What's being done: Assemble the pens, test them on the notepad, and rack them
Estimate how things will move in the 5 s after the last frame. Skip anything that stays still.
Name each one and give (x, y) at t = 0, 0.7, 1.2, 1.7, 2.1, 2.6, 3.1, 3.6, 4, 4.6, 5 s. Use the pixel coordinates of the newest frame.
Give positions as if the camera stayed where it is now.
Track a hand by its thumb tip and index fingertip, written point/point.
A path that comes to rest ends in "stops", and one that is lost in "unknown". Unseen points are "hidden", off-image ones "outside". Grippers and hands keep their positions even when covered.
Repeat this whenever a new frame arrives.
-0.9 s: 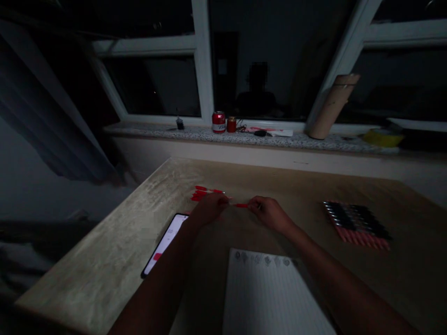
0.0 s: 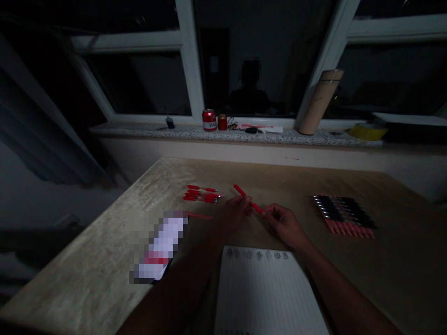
red pen with clear barrel: (249, 200) (257, 207) (263, 214) (275, 219) (277, 218) (276, 218) (274, 213) (269, 209) (266, 215) stops
left hand: (250, 198)/(252, 202) (259, 208)/(260, 214) (265, 215)/(266, 221) (265, 219)/(266, 223) (264, 220)/(266, 221) (264, 222)/(265, 222) (260, 220)/(259, 216) (252, 212)/(251, 210) (253, 216)/(254, 213) (255, 217)/(254, 217) (255, 215)/(252, 220)
right hand: (262, 212)/(264, 217) (266, 208)/(264, 210) (275, 200)/(269, 200) (295, 203)/(294, 210) (298, 205)/(299, 213) (299, 206)/(300, 212) (301, 205)/(299, 210) (284, 205)/(281, 207) (267, 218)/(263, 215) stops

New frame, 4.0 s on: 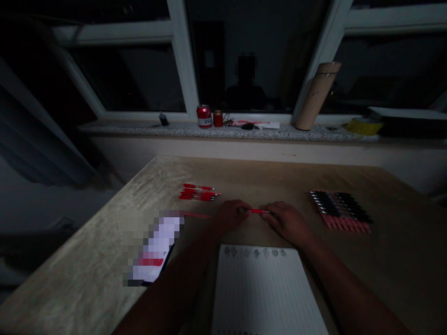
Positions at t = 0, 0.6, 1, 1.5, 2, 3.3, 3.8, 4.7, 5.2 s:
left hand: (250, 214)/(252, 211) (252, 215)/(251, 214) (252, 213)/(249, 218) (252, 213)/(250, 215) (251, 211)/(246, 218) (253, 212)/(249, 220) (253, 213)/(251, 217) (253, 212)/(249, 218) (253, 214)/(251, 215)

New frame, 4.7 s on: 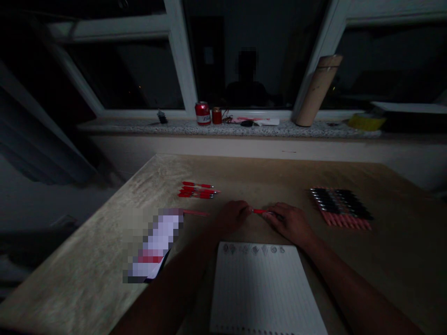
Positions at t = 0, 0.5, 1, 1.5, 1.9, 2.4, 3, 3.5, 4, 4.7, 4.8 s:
small metal pen tip cone: hidden hidden (251, 210) (248, 211) (242, 212) stops
left hand: (252, 210)/(248, 216) (252, 211)/(250, 213) (252, 214)/(251, 210) (249, 209)/(245, 215) (241, 215)/(240, 212) (245, 218)/(245, 214) (247, 209)/(247, 210) (242, 212)/(241, 212) (243, 210)/(243, 208) (248, 210)/(248, 210) (249, 210)/(248, 211)

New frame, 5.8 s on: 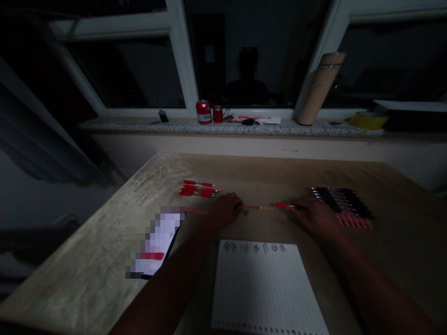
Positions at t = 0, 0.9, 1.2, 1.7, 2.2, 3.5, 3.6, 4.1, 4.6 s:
red pen with clear barrel: (287, 206) (268, 208) (263, 204) stops
left hand: (242, 206)/(240, 208) (257, 211)/(256, 209) (248, 204)/(248, 203) (243, 203)/(242, 204) (255, 210)/(254, 206) stops
right hand: (290, 208)/(287, 206) (267, 211)/(274, 212) (273, 209)/(275, 209) (276, 207)/(276, 208) (273, 211)/(271, 210) stops

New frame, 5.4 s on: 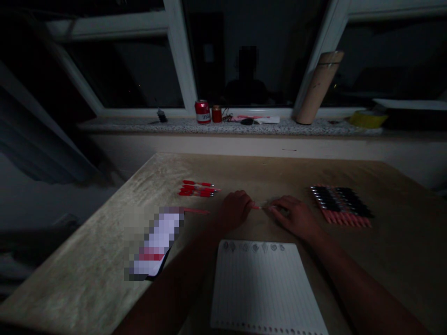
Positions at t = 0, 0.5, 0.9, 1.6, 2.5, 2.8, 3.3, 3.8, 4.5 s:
left hand: (254, 204)/(250, 207) (256, 204)/(252, 205) (252, 204)/(251, 201) (253, 212)/(253, 210) (259, 214)/(254, 213) (257, 214)/(252, 213) (256, 214)/(251, 213) (254, 214)/(251, 211) (239, 194)/(238, 198)
right hand: (271, 210)/(270, 208) (278, 211)/(270, 206) (272, 215)/(264, 211) (267, 213)/(261, 214) (271, 214)/(264, 211) (274, 214)/(266, 211) (279, 213)/(271, 211) (284, 212)/(277, 209) (279, 210)/(277, 208)

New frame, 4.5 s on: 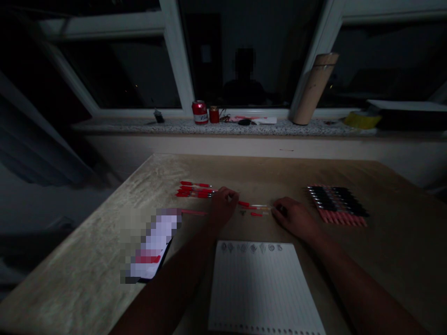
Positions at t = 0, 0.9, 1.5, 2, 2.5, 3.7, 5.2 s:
left hand: (237, 194)/(236, 199) (226, 185)/(224, 200) (226, 186)/(225, 200) (235, 191)/(232, 202) (250, 213)/(250, 209) (254, 215)/(255, 212) (259, 217)/(258, 214)
right hand: (276, 210)/(274, 209) (309, 190)/(312, 203) (309, 189)/(312, 204) (301, 192)/(303, 207) (271, 211)/(270, 211) (268, 214)/(265, 213) (264, 216)/(259, 214)

